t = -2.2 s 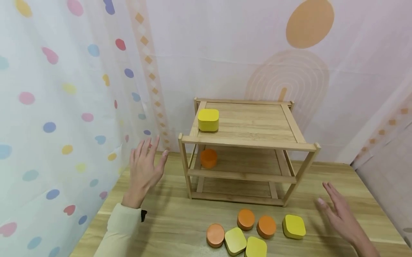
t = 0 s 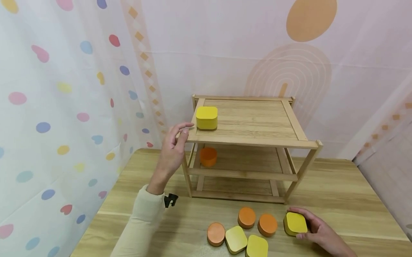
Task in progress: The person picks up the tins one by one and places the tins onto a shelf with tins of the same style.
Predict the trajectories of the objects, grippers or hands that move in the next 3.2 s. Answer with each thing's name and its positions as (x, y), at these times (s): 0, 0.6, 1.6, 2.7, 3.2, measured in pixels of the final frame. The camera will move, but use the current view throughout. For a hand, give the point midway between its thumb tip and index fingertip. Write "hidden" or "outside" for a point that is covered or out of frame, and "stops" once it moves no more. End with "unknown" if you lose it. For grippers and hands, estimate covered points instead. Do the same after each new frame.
yellow square tin: (295, 224) (295, 223) (296, 221) (298, 194) (295, 185)
right hand: (283, 218) (283, 220) (283, 217) (287, 193) (283, 184)

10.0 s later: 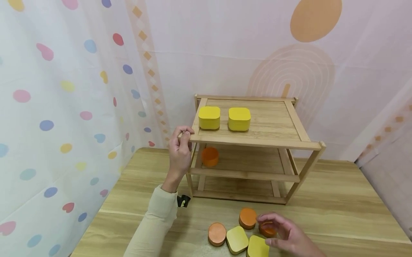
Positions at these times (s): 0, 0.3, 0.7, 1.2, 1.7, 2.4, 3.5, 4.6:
right hand: (253, 228) (251, 237) (251, 244) (251, 245) (249, 245) (250, 243) (250, 241) (253, 235)

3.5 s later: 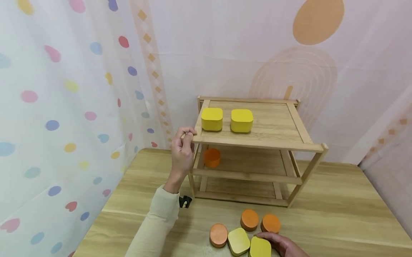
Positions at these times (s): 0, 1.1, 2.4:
yellow square tin: (260, 248) (263, 243) (285, 176)
right hand: (251, 243) (255, 237) (278, 175)

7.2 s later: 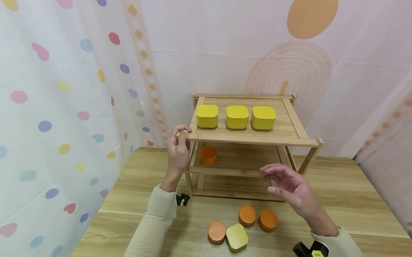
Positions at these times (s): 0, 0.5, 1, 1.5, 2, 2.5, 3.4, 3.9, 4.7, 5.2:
left hand: (179, 131) (179, 131) (179, 131) (179, 131) (179, 131) (179, 131) (179, 131) (179, 131) (181, 127) (178, 122)
right hand: (257, 181) (246, 206) (237, 223) (232, 228) (227, 231) (224, 235) (225, 235) (226, 233) (225, 233) (228, 229)

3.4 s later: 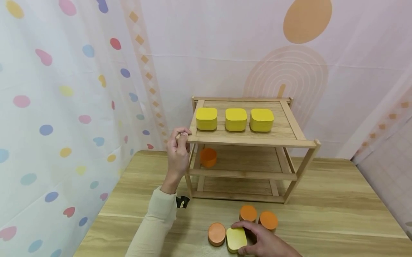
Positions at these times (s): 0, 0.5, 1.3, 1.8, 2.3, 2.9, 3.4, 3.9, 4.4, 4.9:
yellow square tin: (236, 240) (236, 240) (236, 239) (239, 236) (241, 231) (245, 213) (249, 200) (253, 190) (256, 178) (261, 162)
left hand: (179, 133) (179, 134) (181, 129) (178, 125) (179, 127) (180, 131) stops
right hand: (225, 237) (226, 235) (226, 235) (228, 231) (230, 226) (234, 209) (239, 197) (243, 187) (247, 176) (253, 160)

